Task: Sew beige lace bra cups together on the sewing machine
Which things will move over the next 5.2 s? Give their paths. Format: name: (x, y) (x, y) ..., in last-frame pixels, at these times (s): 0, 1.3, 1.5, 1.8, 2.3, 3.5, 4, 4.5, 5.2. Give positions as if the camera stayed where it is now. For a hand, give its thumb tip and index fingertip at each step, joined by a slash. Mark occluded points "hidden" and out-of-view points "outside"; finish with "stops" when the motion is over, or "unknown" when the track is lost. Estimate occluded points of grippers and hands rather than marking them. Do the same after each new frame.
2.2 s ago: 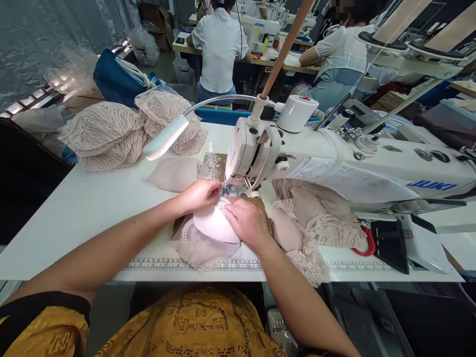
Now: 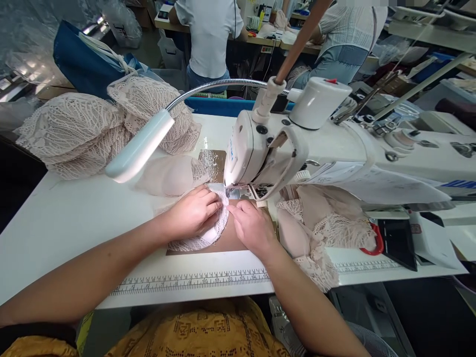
beige lace bra cup: (205, 224) (203, 216) (203, 215) (203, 211) (204, 203) (202, 193) (202, 190) stops
left hand: (220, 214)/(223, 208) (220, 217)/(229, 210) (220, 215)/(230, 206) (222, 213)/(230, 205) (221, 209)/(229, 202) (213, 209)/(206, 215) (214, 209)/(215, 209) (221, 217)/(228, 205) (216, 223)/(222, 217)
right hand: (238, 213)/(227, 209) (236, 213)/(226, 209) (236, 212)/(226, 205) (235, 209)/(226, 201) (234, 211)/(226, 203) (235, 215)/(224, 211) (236, 215)/(223, 211) (237, 217)/(224, 210) (234, 223)/(223, 221)

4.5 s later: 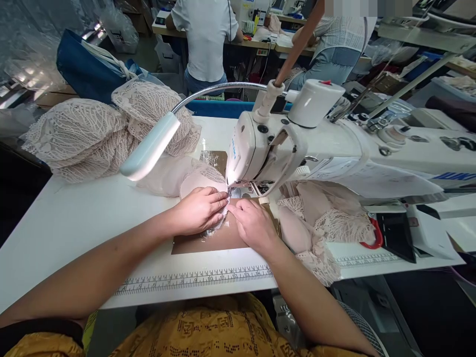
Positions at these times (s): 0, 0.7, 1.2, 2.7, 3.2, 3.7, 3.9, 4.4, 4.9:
beige lace bra cup: (204, 187) (204, 189) (203, 189) (202, 185) (202, 182) (201, 180) (200, 177) stops
left hand: (224, 216)/(230, 204) (219, 221)/(225, 216) (218, 225)/(226, 222) (221, 211)/(229, 203) (222, 208)/(229, 200) (221, 207)/(230, 202) (218, 203)/(229, 198) (219, 201)/(229, 194) (221, 207)/(226, 191)
right hand: (240, 215)/(227, 209) (236, 221)/(226, 219) (236, 228)/(225, 228) (235, 225)/(228, 226) (238, 216)/(229, 215) (242, 214)/(230, 205) (243, 212)/(229, 201) (242, 211)/(229, 202) (243, 211)/(231, 205)

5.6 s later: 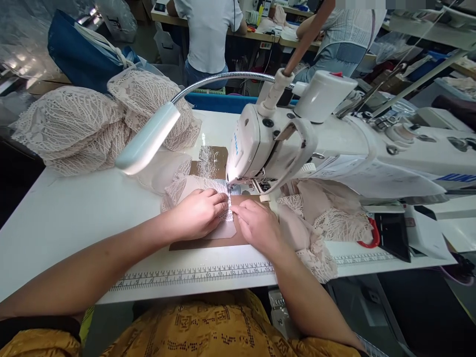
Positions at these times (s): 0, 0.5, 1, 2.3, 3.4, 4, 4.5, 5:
beige lace bra cup: (199, 200) (201, 194) (199, 190) (188, 179) (206, 227) (198, 237) (202, 253) (202, 257)
small dark thread snips: hidden hidden hidden hidden (260, 226) (264, 226) (231, 217) (225, 218)
left hand: (223, 216)/(227, 209) (222, 214)/(229, 201) (223, 209)/(228, 200) (216, 198)/(225, 186) (214, 211)/(216, 181) (210, 212)/(206, 211) (217, 223)/(221, 222) (216, 227)/(219, 226)
right hand: (242, 214)/(229, 209) (238, 214)/(230, 211) (239, 221)/(231, 220) (231, 211)/(225, 200) (276, 243)/(262, 224) (268, 233)/(254, 214) (225, 223)/(219, 209) (220, 224)/(212, 216)

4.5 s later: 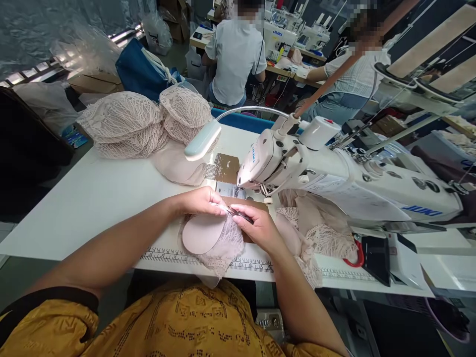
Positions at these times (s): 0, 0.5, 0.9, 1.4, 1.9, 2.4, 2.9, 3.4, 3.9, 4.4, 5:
beige lace bra cup: (210, 238) (210, 241) (209, 241) (208, 243) (211, 244) (220, 243) (214, 251) (209, 245) (245, 254) (240, 249) (240, 252)
beige lace bra cup: (179, 164) (179, 164) (179, 164) (179, 164) (179, 164) (179, 164) (179, 164) (190, 181) (188, 208) (187, 220) (194, 230)
small dark thread snips: (238, 213) (233, 213) (233, 214) (232, 215) (233, 214) (241, 217) (237, 219) (240, 218) (244, 216) (230, 205) (230, 206)
left hand: (227, 215)/(228, 217) (226, 218)/(226, 220) (228, 219)/(223, 223) (228, 221)/(223, 224) (213, 223)/(225, 219) (207, 208)/(212, 201) (225, 221)/(220, 224) (203, 184)/(205, 169) (211, 197)/(213, 197) (200, 206)/(205, 201) (215, 211)/(207, 207)
right hand: (233, 216)/(228, 205) (229, 217)/(223, 210) (229, 216)/(224, 213) (227, 218)/(225, 214) (226, 217)/(224, 217) (229, 219)/(228, 222) (228, 224)/(227, 218) (216, 243)/(209, 245) (235, 217)/(232, 210) (219, 211)/(220, 212) (215, 209)/(220, 213)

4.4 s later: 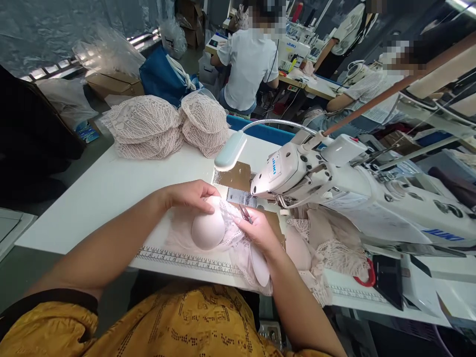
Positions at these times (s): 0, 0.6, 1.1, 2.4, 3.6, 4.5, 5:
beige lace bra cup: (204, 226) (210, 237) (212, 237) stops
small dark thread snips: (245, 213) (245, 215) (249, 215) (240, 216) (249, 213) (245, 222) (245, 227)
left hand: (216, 213)/(220, 208) (230, 219)/(223, 214) (234, 218)/(230, 222) (236, 219)/(229, 224) (236, 219)/(224, 223) (232, 220)/(233, 219) (219, 214)/(222, 224)
right hand: (233, 218)/(233, 219) (230, 216)/(234, 220) (238, 214)/(237, 209) (237, 219)/(233, 216) (247, 211)/(242, 210) (234, 222)/(238, 225) (237, 223)/(235, 227)

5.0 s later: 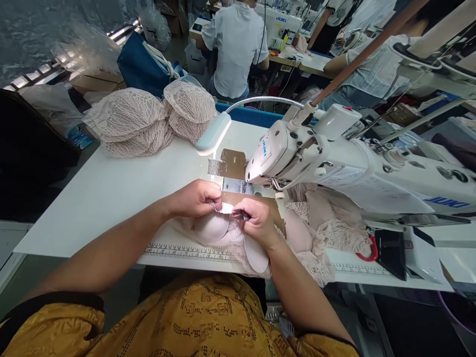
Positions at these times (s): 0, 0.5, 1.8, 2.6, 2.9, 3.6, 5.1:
beige lace bra cup: (254, 251) (260, 247) (257, 249) (192, 216) (152, 78) (190, 103) (190, 103)
beige lace bra cup: (210, 228) (215, 225) (210, 224) (140, 251) outside (121, 108) (127, 115)
small dark thread snips: (241, 214) (281, 226) (269, 226) (208, 190) (172, 76) hidden (342, 241)
beige lace bra cup: (303, 241) (303, 241) (303, 241) hidden hidden hidden (347, 283)
left hand: (214, 204)/(217, 213) (221, 206)/(217, 216) (222, 203)/(227, 204) (148, 214)/(139, 217) outside (138, 107)/(134, 90) (309, 224)/(304, 215)
right hand: (233, 211)/(231, 215) (271, 225)/(269, 220) (262, 229)/(260, 222) (196, 191)/(199, 198) (171, 84)/(162, 76) (196, 178)/(178, 172) (327, 238)/(332, 225)

